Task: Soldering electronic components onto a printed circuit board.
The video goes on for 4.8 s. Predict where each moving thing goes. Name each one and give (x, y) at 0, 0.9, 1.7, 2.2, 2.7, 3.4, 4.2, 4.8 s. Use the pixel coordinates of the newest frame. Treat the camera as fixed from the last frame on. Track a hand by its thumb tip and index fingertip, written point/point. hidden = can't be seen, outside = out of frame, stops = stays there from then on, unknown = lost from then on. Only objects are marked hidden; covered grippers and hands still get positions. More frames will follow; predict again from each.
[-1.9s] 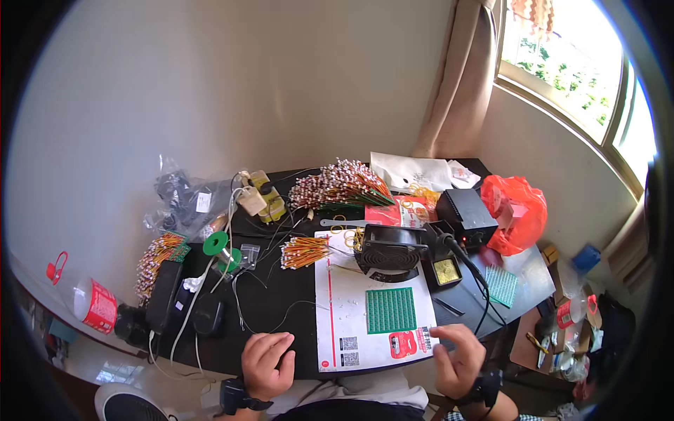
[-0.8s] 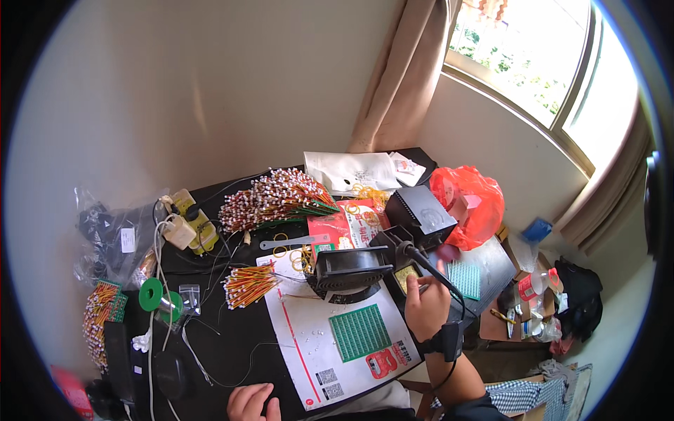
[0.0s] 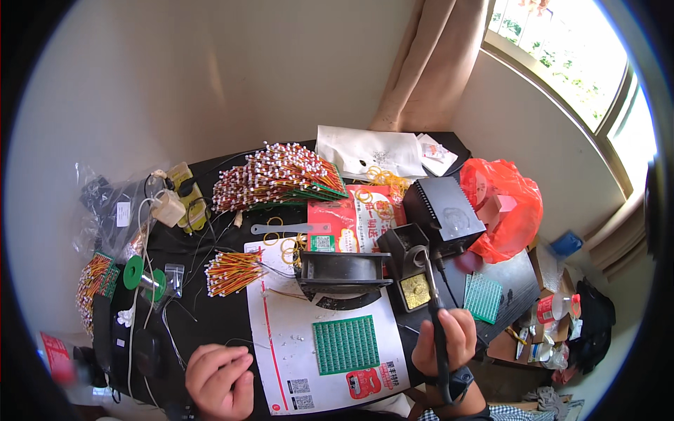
black soldering iron: (436, 307) (438, 326) (372, 355) (373, 354) (370, 354) (370, 357) (423, 283) (444, 289)
thin silver solder wire: (238, 340) (253, 341) (292, 369) (293, 368) (293, 366) (297, 363) (253, 365) (229, 365)
left hand: (252, 371)/(252, 359) (243, 343)/(246, 331) (282, 372)/(275, 362) (284, 372)/(277, 362) (286, 372)/(280, 361) (287, 368)/(283, 358) (258, 370)/(262, 342) (338, 380)/(338, 336)
right hand: (429, 320)/(441, 309) (427, 338)/(455, 322) (390, 354)/(390, 342) (391, 350)/(389, 340) (387, 351)/(386, 340) (385, 358)/(386, 343) (428, 293)/(433, 277) (440, 301)/(449, 287)

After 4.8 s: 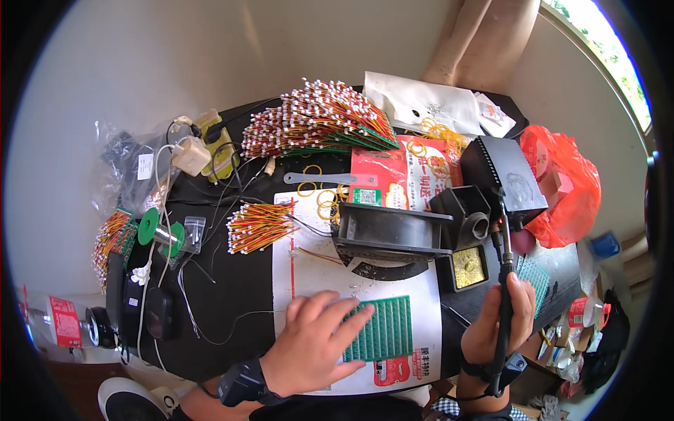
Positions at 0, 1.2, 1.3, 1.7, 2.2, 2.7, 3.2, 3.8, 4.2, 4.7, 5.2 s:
black soldering iron: (507, 272) (509, 278) (512, 281) (507, 292) (513, 289) (515, 286) stops
small bunch of red and yellow connector wires: (260, 226) (260, 226) (260, 226) (257, 226) (261, 227) (262, 224) (265, 223) (265, 229) (259, 237) (297, 276) (303, 270)
left hand: (361, 363)/(371, 312) (249, 365)/(246, 358) (249, 367)/(246, 357) (269, 241)/(261, 200) (273, 246)/(259, 207) (272, 243)/(258, 207) (272, 244)/(264, 208) (263, 242)/(261, 229) (249, 248)/(254, 229) (289, 280)/(296, 260) (294, 281)/(299, 258)
right hand: (497, 286)/(513, 270) (500, 294)/(516, 277) (502, 297)/(518, 281) (496, 309)/(514, 294) (500, 312)/(517, 297) (505, 308)/(521, 292) (505, 308)/(520, 291) (507, 308)/(524, 288) stops

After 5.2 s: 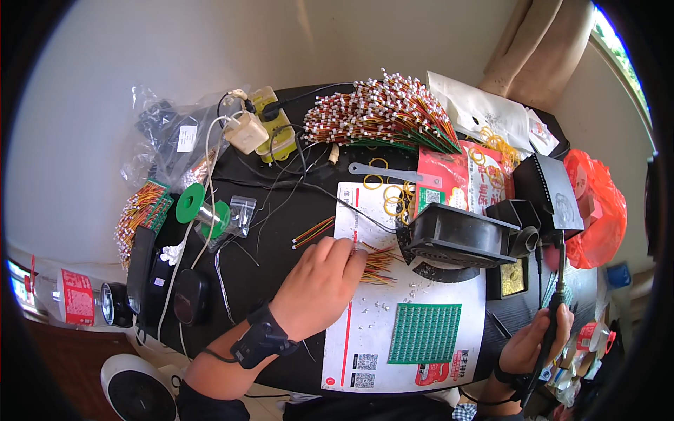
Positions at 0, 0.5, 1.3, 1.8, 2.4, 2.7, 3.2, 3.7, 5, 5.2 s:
left hand: (353, 276)/(361, 253) (360, 283)/(367, 245) (347, 283)/(351, 267) (350, 284)/(356, 278) (359, 278)/(368, 273) (335, 296)/(343, 293) (344, 287)/(345, 283) (304, 280)/(301, 261) (351, 295)/(351, 278) (324, 273)/(325, 259)

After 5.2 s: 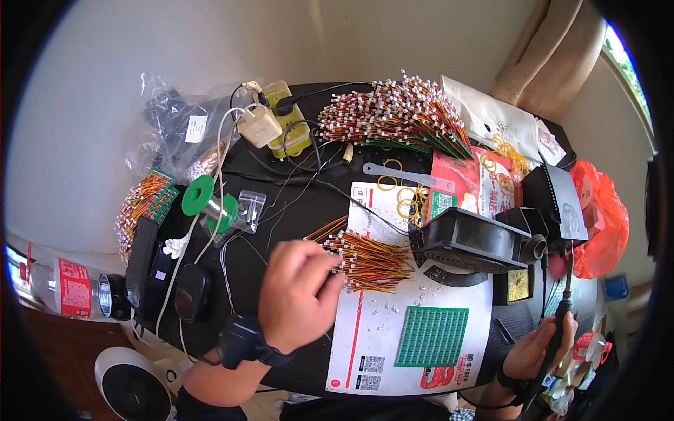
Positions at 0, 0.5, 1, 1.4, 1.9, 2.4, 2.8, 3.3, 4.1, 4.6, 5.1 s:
black soldering iron: (563, 307) (565, 307) (568, 306) (566, 310) (542, 338) (560, 291) (563, 320) (488, 361) (508, 342) (498, 343) (498, 334)
a few red and yellow connector wires: (326, 229) (321, 234) (303, 239) (340, 244) hidden hidden hidden hidden hidden hidden hidden
single red and yellow connector wire: hidden hidden hidden hidden (398, 329) (409, 355) (413, 342) (385, 324) (394, 319) (404, 346) (391, 332)
left hand: (332, 274)/(334, 260) (304, 246)/(309, 231) (288, 255)/(294, 247) (340, 289)/(361, 273) (393, 341)/(396, 335) (390, 353)/(402, 345) (396, 342)/(406, 333) (399, 352)/(399, 331) (391, 327)/(400, 321) (400, 346)/(411, 335) (401, 336)/(414, 324)
right hand: (549, 329)/(566, 313) (550, 330)/(567, 315) (553, 330)/(570, 314) (553, 332)/(571, 316) (547, 360)/(557, 330) (547, 299)/(565, 282) (551, 342)/(571, 321) (487, 386)/(504, 342) (525, 345)/(519, 323) (514, 340)/(510, 329) (515, 332)/(507, 322)

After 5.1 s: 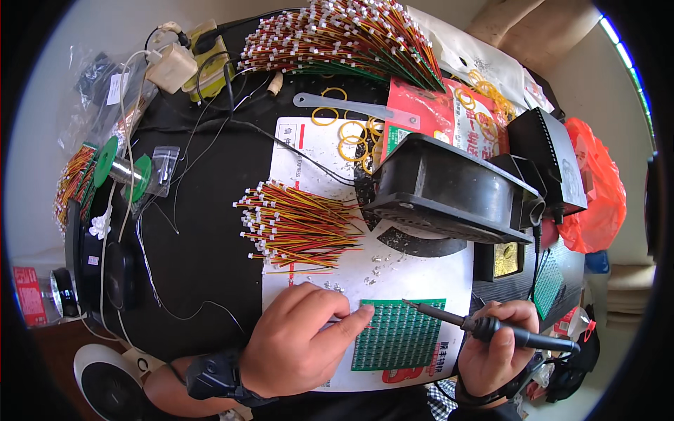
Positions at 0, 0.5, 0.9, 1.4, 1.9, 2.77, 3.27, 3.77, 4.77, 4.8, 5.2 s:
black soldering iron: (485, 328) (444, 345) (427, 343) (430, 344) (426, 343) (434, 346) (426, 346) (426, 345) (426, 348) (430, 348) (433, 348)
single red and yellow connector wire: (339, 319) (353, 311) (353, 309) (357, 310) (354, 308) (350, 310) stops
left hand: (354, 324)/(370, 310) (336, 320)/(353, 310) (337, 321)/(355, 310) (341, 320)/(355, 310) (340, 321)/(356, 309) (338, 323)/(355, 314) (334, 325)/(352, 315) unknown
right hand: (511, 332)/(496, 311) (431, 353)/(461, 329) (410, 356)/(427, 332) (408, 353)/(425, 333) (406, 354)/(423, 333) (416, 360)/(432, 334) (407, 357)/(425, 335) (408, 356)/(424, 337) (411, 362)/(428, 338) (414, 364)/(430, 338) (417, 362)/(433, 337)

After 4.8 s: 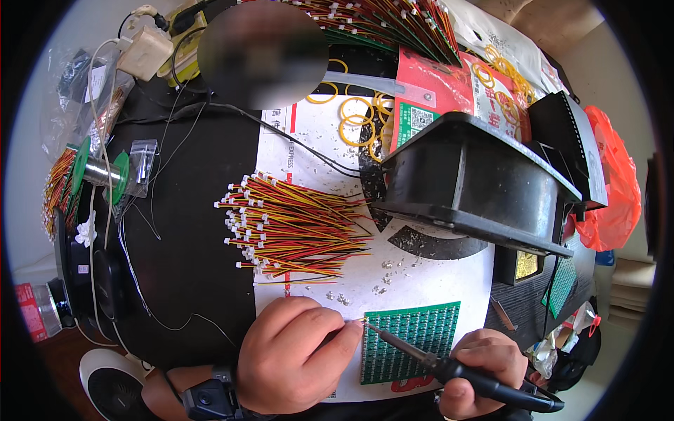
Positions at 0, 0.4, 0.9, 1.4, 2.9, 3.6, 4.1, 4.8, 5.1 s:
black soldering iron: (447, 369) (450, 369) (442, 370) (440, 369) (439, 370) (467, 379) (574, 240) (588, 334) (523, 383)
single red and yellow connector wire: (354, 321) (354, 322) (352, 323) (351, 323) (351, 324) (347, 322) (349, 324) (329, 325) (329, 325)
left hand: (337, 337)/(359, 326) (338, 337)/(359, 326) (337, 339)/(357, 332) (338, 336)/(356, 329) (342, 336)/(360, 329) (344, 336)/(360, 331) (337, 329)/(346, 327) (257, 291)/(256, 284) (260, 296)/(257, 293)
right hand: (429, 387)/(447, 357) (432, 386)/(450, 355) (422, 382)/(441, 358) (420, 382)/(439, 358) (421, 384)/(440, 358) (453, 410)/(474, 368) (567, 271)/(587, 253) (583, 336)/(588, 320) (535, 400)/(541, 355)

